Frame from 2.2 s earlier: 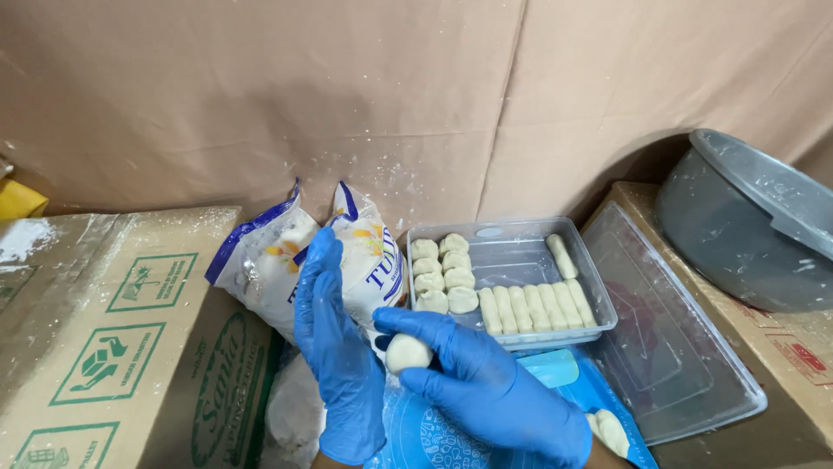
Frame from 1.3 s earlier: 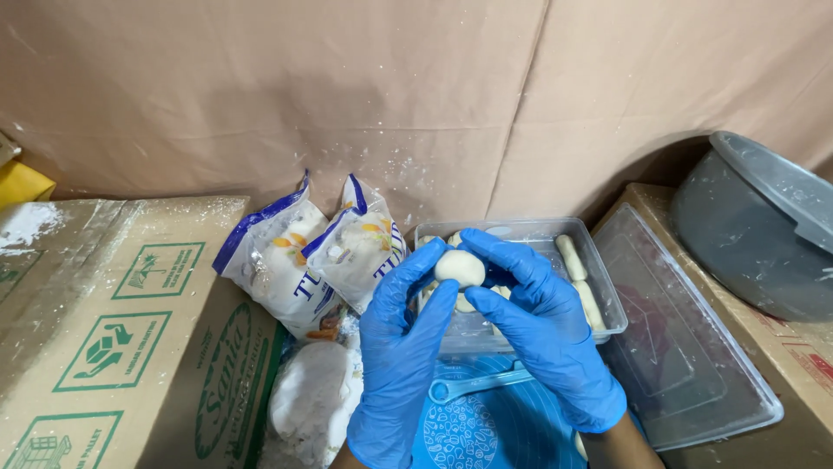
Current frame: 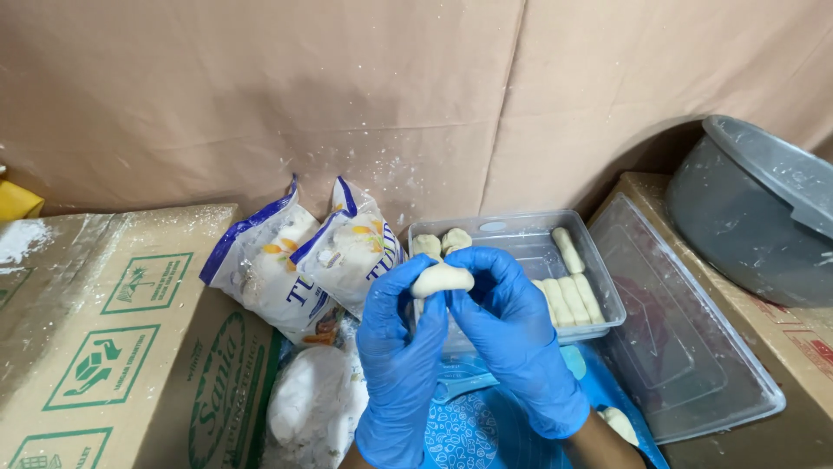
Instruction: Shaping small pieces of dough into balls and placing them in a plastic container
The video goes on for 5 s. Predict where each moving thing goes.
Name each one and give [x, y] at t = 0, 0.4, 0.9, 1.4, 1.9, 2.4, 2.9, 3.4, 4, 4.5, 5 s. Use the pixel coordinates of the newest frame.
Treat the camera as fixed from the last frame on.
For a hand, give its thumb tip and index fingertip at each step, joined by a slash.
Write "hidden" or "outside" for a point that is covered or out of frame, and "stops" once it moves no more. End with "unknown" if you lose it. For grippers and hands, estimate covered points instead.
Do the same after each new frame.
round dough ball: [441, 280] [450, 279] [441, 289] [445, 294] [461, 281] [453, 279] [433, 287] [450, 284] [445, 280] [453, 277] [417, 275]
left hand: [443, 291]/[424, 262] [443, 292]/[428, 265] [441, 295]/[429, 269] [446, 301]/[431, 265] [456, 299]/[431, 259] [453, 294]/[434, 257] [434, 293]/[422, 263] [445, 298]/[431, 267] [444, 290]/[433, 265] [449, 288]/[436, 247] [408, 270]/[406, 243]
right hand: [449, 291]/[457, 258] [452, 288]/[460, 256] [445, 296]/[457, 254] [456, 295]/[460, 268] [463, 279]/[465, 261] [456, 287]/[463, 258] [442, 298]/[453, 260] [459, 287]/[461, 256] [453, 285]/[457, 253] [457, 284]/[453, 256] [453, 310]/[435, 278]

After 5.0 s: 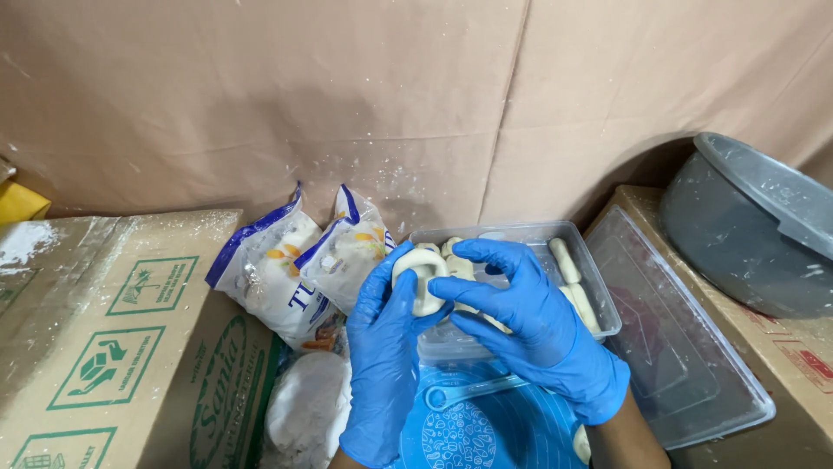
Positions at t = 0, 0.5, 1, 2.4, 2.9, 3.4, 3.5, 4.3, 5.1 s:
round dough ball: [420, 280] [450, 295] [459, 276] [443, 282] [449, 284] [449, 285] [452, 285] [443, 284] [453, 297]
left hand: [411, 275]/[410, 250] [430, 277]/[441, 262] [445, 294]/[432, 262] [438, 291]/[424, 254] [440, 291]/[424, 251] [456, 300]/[443, 260] [449, 296]/[438, 256] [445, 292]/[432, 255] [475, 312]/[460, 262]
right hand: [456, 315]/[439, 283] [463, 290]/[457, 267] [468, 287]/[469, 248] [459, 284]/[453, 261] [464, 291]/[459, 253] [462, 286]/[455, 268] [465, 283]/[459, 261] [469, 289]/[462, 267] [474, 294]/[474, 279]

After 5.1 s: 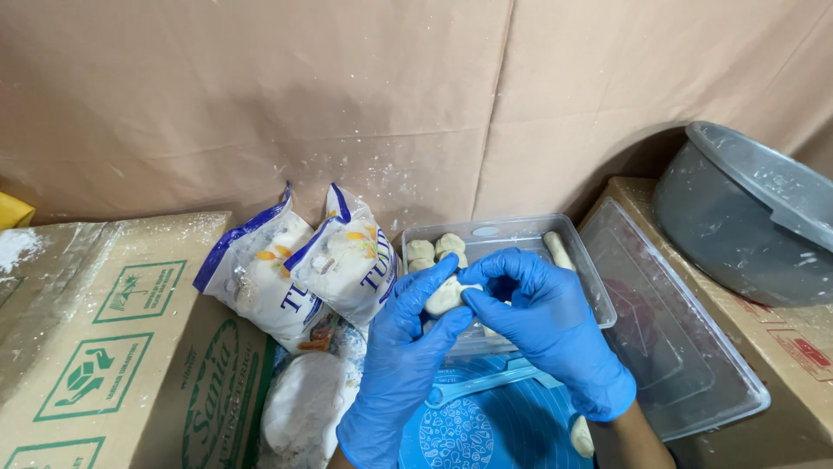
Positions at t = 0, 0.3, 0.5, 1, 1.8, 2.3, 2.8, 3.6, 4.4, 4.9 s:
round dough ball: [446, 296] [456, 302] [443, 291] [429, 279] [438, 289] [463, 311] [462, 308] [439, 288] [465, 285] [475, 290]
tiny scrap of dough: hidden [523, 275] [536, 248] hidden hidden hidden hidden hidden hidden hidden
left hand: [469, 311]/[452, 260] [470, 314]/[461, 266] [457, 302]/[443, 256] [412, 283]/[412, 247] [424, 289]/[432, 253] [458, 306]/[471, 275] [450, 300]/[463, 268] [426, 284]/[433, 257] [444, 295]/[448, 254] [485, 316]/[461, 261]
right hand: [468, 292]/[467, 278] [523, 276]/[515, 272] [553, 261]/[538, 238] [615, 411]/[605, 382] [559, 382]/[551, 330] [494, 329]/[489, 299] [593, 339]/[594, 317] [505, 322]/[497, 288] [469, 298]/[470, 258] [481, 291]/[477, 267]

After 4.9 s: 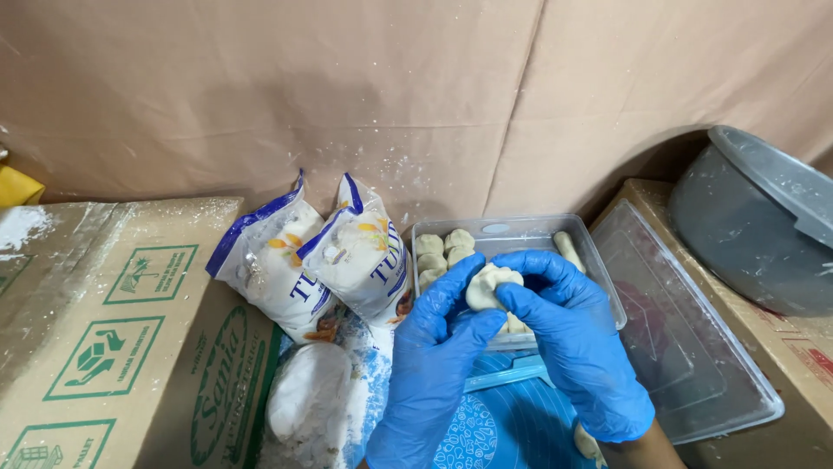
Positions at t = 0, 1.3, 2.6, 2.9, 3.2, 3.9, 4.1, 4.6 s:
round dough ball: [492, 288] [489, 298] [481, 285] [484, 287] [473, 273] stops
left hand: [501, 314]/[477, 258] [485, 305]/[479, 271] [473, 293]/[468, 253] [475, 295]/[468, 263] [468, 289]/[454, 243] [473, 295]/[457, 247] [472, 293]/[454, 250] [468, 287]/[462, 243]
right hand: [498, 289]/[495, 264] [515, 289]/[512, 259] [504, 297]/[502, 265] [503, 289]/[514, 253] [486, 296]/[496, 239] [496, 298]/[505, 227] [498, 293]/[501, 231] [490, 286]/[480, 235]

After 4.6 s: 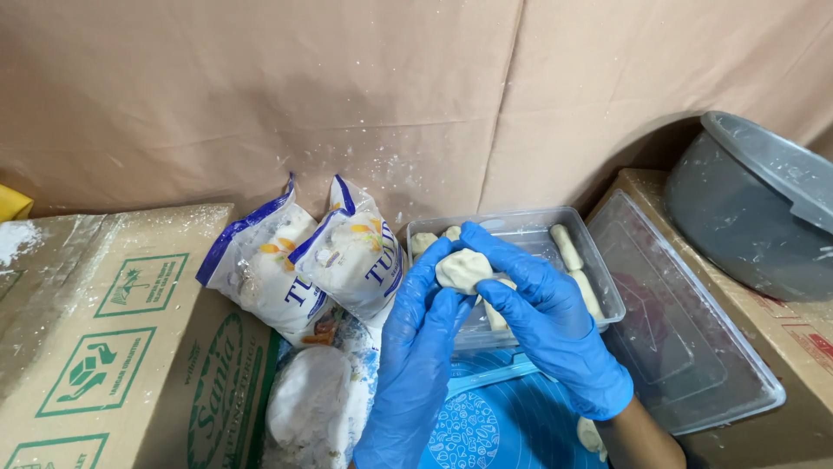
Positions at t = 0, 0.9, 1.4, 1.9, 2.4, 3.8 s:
round dough ball: [463, 271] [467, 292] [463, 302] [464, 307] stops
left hand: [457, 287]/[450, 242] [391, 276]/[386, 235] [392, 272]/[397, 242] [394, 272]/[400, 239] stops
right hand: [480, 285]/[468, 232] [466, 293]/[458, 281] [462, 302]/[458, 296] [463, 304]/[457, 293] [465, 290]/[460, 286] [489, 290]/[462, 280]

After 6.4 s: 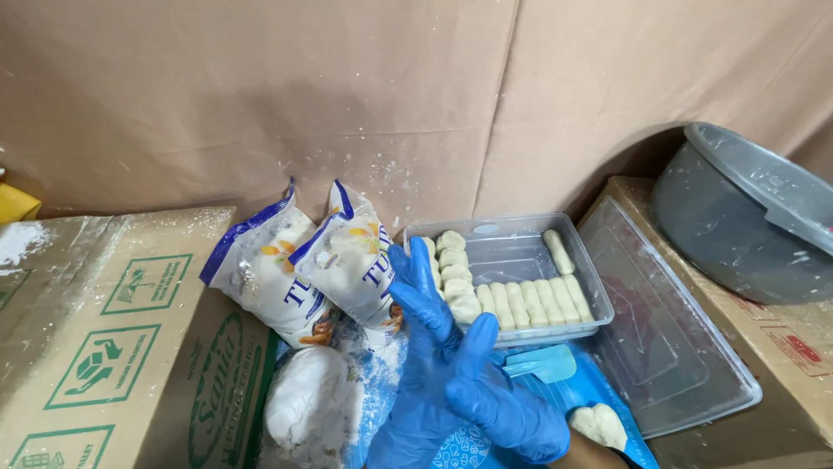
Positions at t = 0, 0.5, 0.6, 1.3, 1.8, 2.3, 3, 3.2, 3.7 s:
irregular lump of dough: [600, 427] [600, 427] [600, 427] [600, 427] [600, 427] [600, 427] [582, 436] [600, 445] [593, 375]
left hand: [472, 321]/[397, 264] [356, 282]/[347, 249] [380, 267]/[367, 245] [420, 309]/[398, 237] [373, 297]/[325, 235] [431, 390]/[439, 372] [448, 422]/[442, 410] [446, 423]/[441, 407] [446, 425]/[437, 414]
right hand: [505, 292]/[437, 257] [436, 397]/[398, 359] [444, 368]/[423, 353] [551, 293]/[506, 233] [533, 363]/[576, 193] [548, 353]/[532, 333] [576, 434]/[573, 379] [596, 428]/[593, 415] [607, 397]/[599, 370]

